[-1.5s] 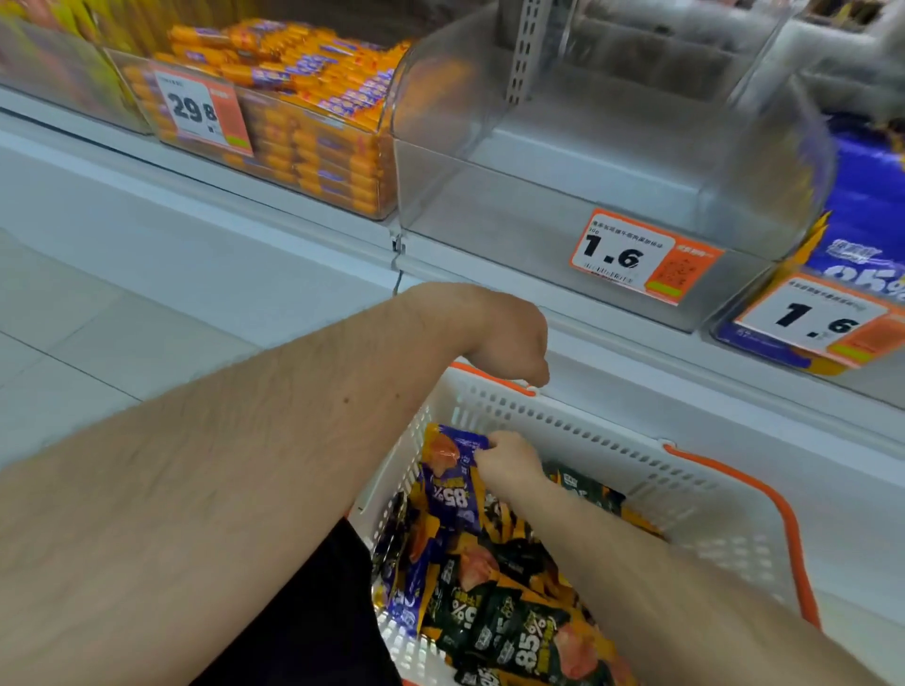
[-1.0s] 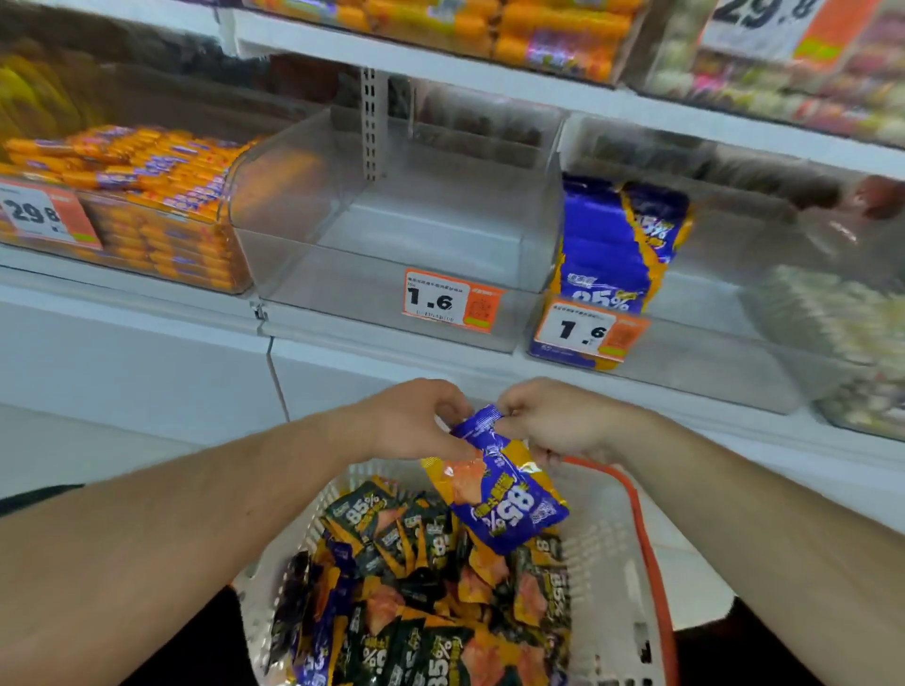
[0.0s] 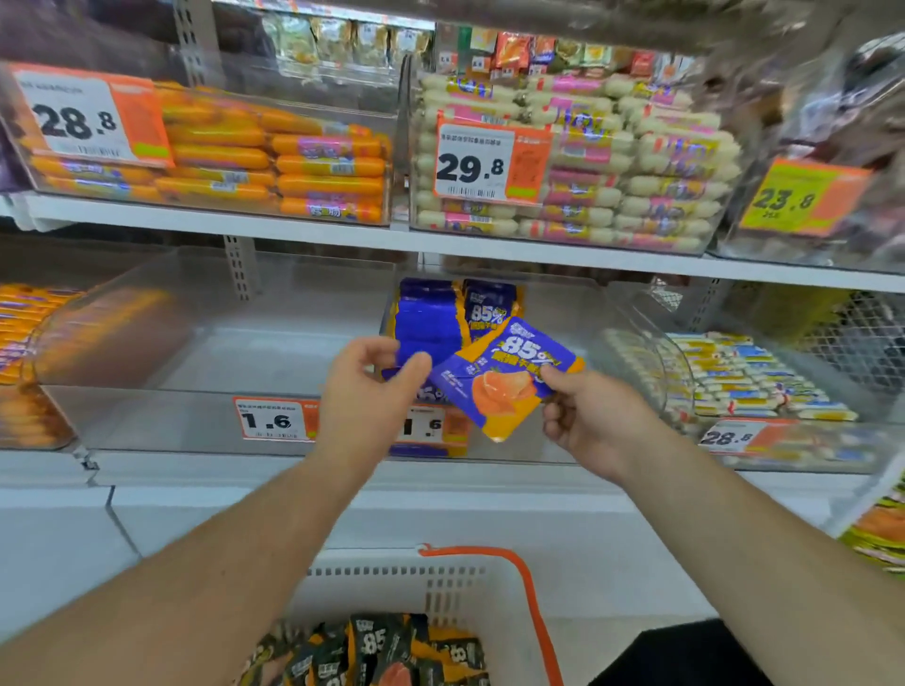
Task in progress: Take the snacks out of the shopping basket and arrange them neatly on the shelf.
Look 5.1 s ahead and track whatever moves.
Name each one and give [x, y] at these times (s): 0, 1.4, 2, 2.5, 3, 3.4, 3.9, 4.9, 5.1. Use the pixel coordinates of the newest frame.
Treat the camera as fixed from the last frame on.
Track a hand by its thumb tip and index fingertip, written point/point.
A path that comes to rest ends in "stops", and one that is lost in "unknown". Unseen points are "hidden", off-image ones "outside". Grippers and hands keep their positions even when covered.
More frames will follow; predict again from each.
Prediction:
blue and yellow snack packet: [502, 378] [485, 326] stops
blue and yellow snack packet: hidden hidden hidden hidden hidden [302, 613] [341, 549] [546, 319] [518, 331]
left hand: [418, 352]/[401, 346] [422, 339]/[386, 325] [259, 500]/[276, 461] [239, 574]/[247, 551] [247, 567]/[254, 544] [246, 574]/[254, 542] [307, 529]/[316, 528] [404, 347]/[382, 353] [403, 346]/[379, 354]
right hand: [536, 373]/[541, 378] [515, 324]/[516, 329] [319, 441]/[305, 458] outside outside [331, 583]/[329, 582] [396, 523]/[402, 521] [561, 320]/[569, 321] [524, 330]/[536, 330]

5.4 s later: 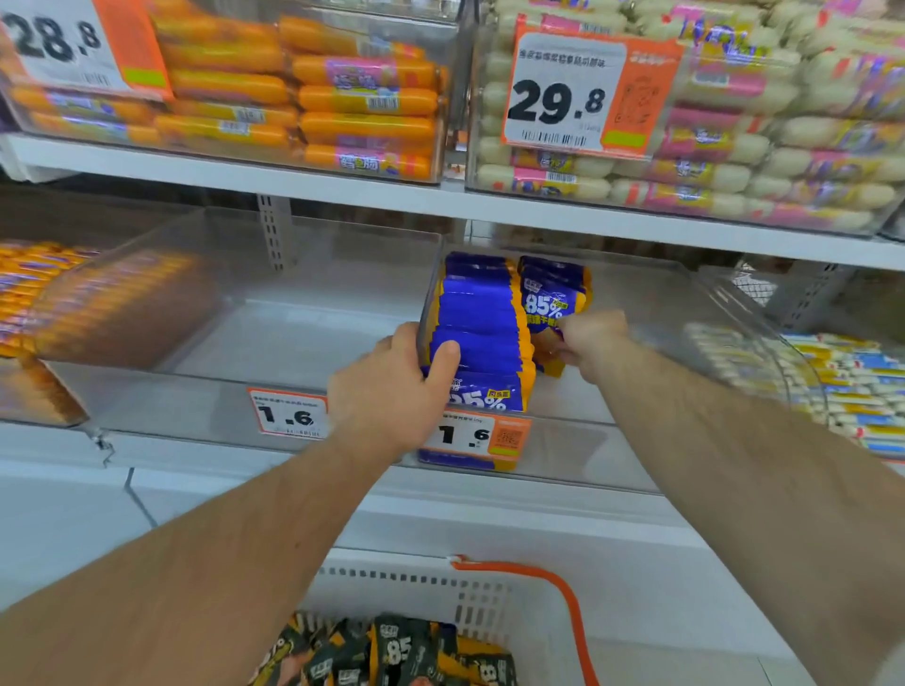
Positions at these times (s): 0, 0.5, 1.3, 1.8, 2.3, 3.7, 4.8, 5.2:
blue and yellow snack packet: hidden hidden hidden hidden hidden [480, 494] [554, 320] [551, 324]
left hand: [447, 338]/[419, 342] [451, 336]/[428, 342] [235, 550]/[257, 507] [232, 588]/[235, 572] [242, 593]/[254, 561] [464, 397]/[459, 396] [456, 419]/[409, 367] [451, 426]/[410, 373]
right hand: [560, 332]/[563, 331] [575, 333]/[582, 335] [291, 554]/[284, 582] outside outside [504, 479]/[496, 479] [533, 349]/[548, 342] [587, 334]/[583, 344]

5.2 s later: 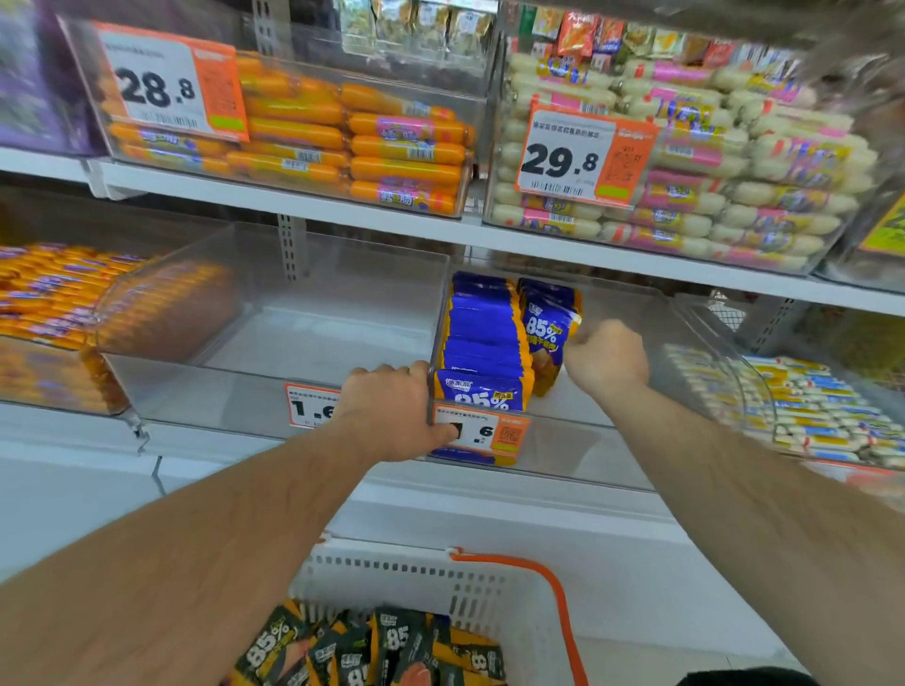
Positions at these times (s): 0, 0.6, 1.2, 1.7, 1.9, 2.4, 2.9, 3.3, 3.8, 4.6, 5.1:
blue and yellow snack packet: hidden hidden hidden [281, 678] [328, 618] [406, 502] [487, 481] [638, 350] [548, 340] [545, 329] [545, 329]
left hand: [460, 424]/[423, 377] [265, 560]/[279, 538] [239, 605]/[245, 568] [275, 607]/[292, 549] [306, 576]/[304, 500] [366, 531]/[359, 511] [512, 421]/[508, 392] [488, 411]/[435, 358] [482, 411]/[433, 353] [437, 430]/[408, 353] [258, 568]/[258, 540]
right hand: [577, 348]/[574, 357] [322, 553]/[319, 569] outside [301, 638]/[302, 635] [364, 576]/[360, 578] [461, 521]/[455, 524] [502, 482]/[487, 458] [644, 351]/[669, 355] [547, 354]/[557, 353] [485, 331]/[476, 337] [285, 578]/[284, 599]

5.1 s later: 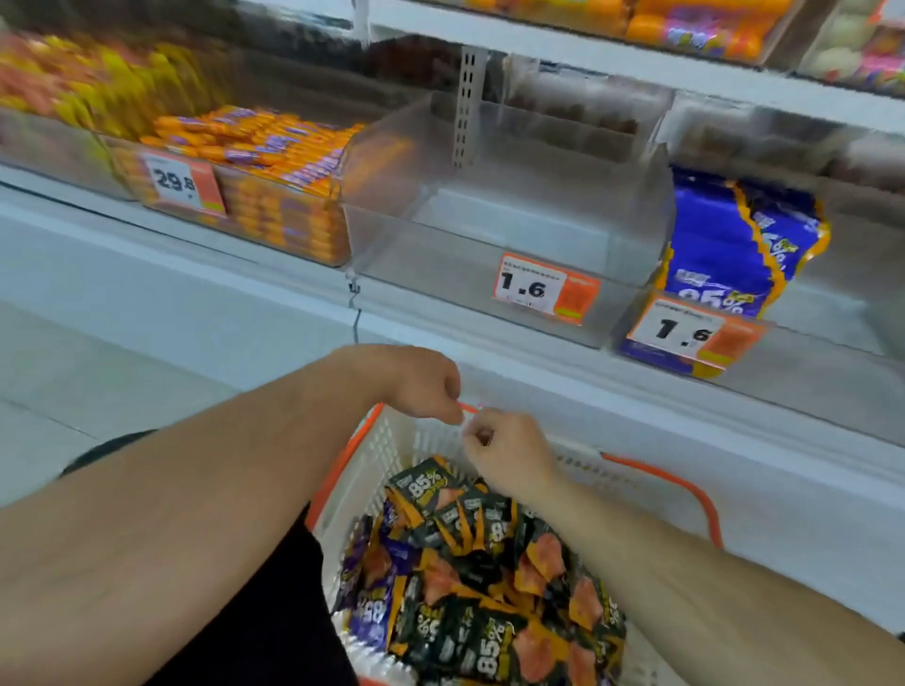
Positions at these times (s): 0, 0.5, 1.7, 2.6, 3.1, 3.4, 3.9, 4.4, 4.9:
blue and yellow snack packet: [376, 590] [376, 590] [630, 434] outside [779, 256] [773, 259] [800, 234] stops
blue and yellow snack packet: hidden hidden hidden hidden hidden hidden hidden [362, 561] [407, 534]
left hand: [468, 413]/[456, 393] [479, 423]/[465, 402] [644, 436]/[647, 426] [719, 305]/[661, 216] [700, 315]/[658, 250] [701, 316]/[657, 249] [705, 303]/[663, 231] [459, 421]/[460, 387] [440, 438]/[443, 397]
right hand: [470, 431]/[468, 447] [417, 556]/[420, 555] [676, 367]/[686, 352] outside [806, 259]/[798, 268] [777, 273]/[795, 278] [816, 218]/[800, 224] [452, 439]/[453, 459] [358, 551]/[351, 543]

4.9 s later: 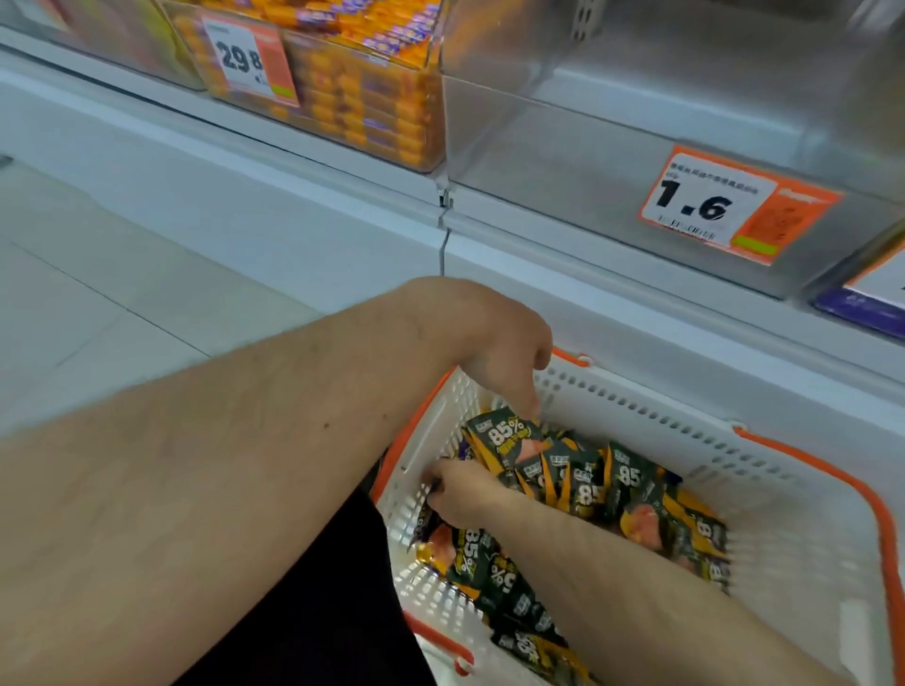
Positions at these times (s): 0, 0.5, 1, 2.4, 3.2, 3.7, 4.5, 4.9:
blue and yellow snack packet: [499, 504] [571, 485] outside outside outside outside outside outside
left hand: [548, 399]/[548, 346] [583, 423]/[576, 362] [789, 437]/[803, 423] outside outside outside outside outside
right hand: [434, 494]/[426, 483] [585, 436]/[578, 434] [849, 367]/[904, 352] outside outside outside outside outside

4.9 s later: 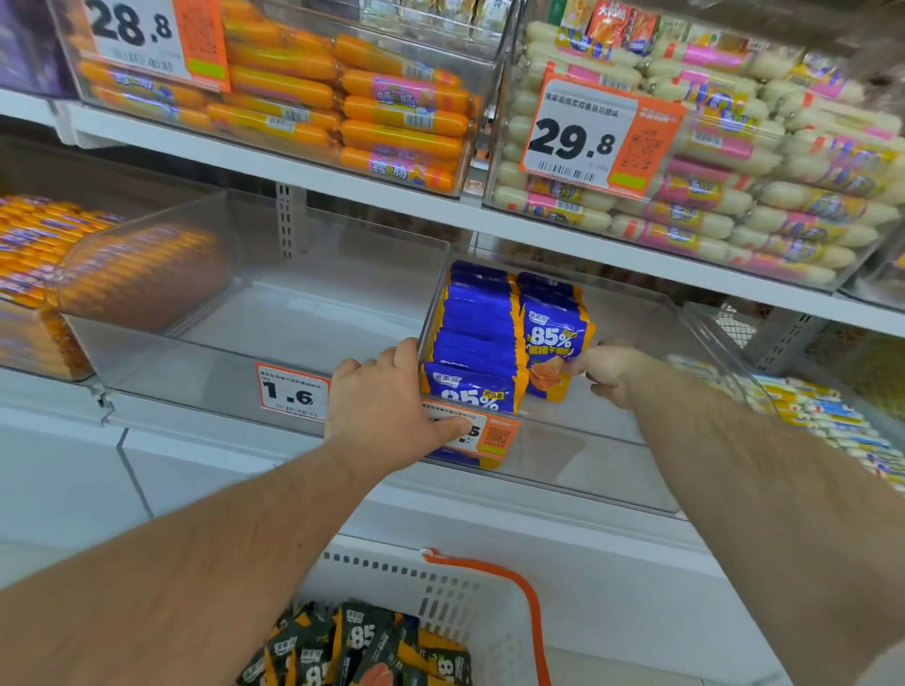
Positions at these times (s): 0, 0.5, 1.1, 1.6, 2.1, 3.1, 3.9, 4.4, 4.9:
green and yellow snack packet: hidden hidden hidden outside [377, 537] [281, 253] [269, 253] [262, 250] [262, 250]
left hand: [474, 415]/[419, 356] [389, 512]/[396, 427] [325, 641]/[331, 610] [337, 645]/[346, 582] [344, 531]/[341, 509] [128, 264]/[144, 232] [139, 268]/[144, 231] [168, 284]/[177, 259] [225, 569]/[224, 548]
right hand: [556, 372]/[564, 357] [483, 429]/[471, 422] outside/[402, 673] [437, 638]/[421, 647] [432, 604]/[408, 576] [299, 258]/[306, 265] [277, 256]/[293, 271] [239, 256]/[244, 260] [276, 497]/[261, 520]

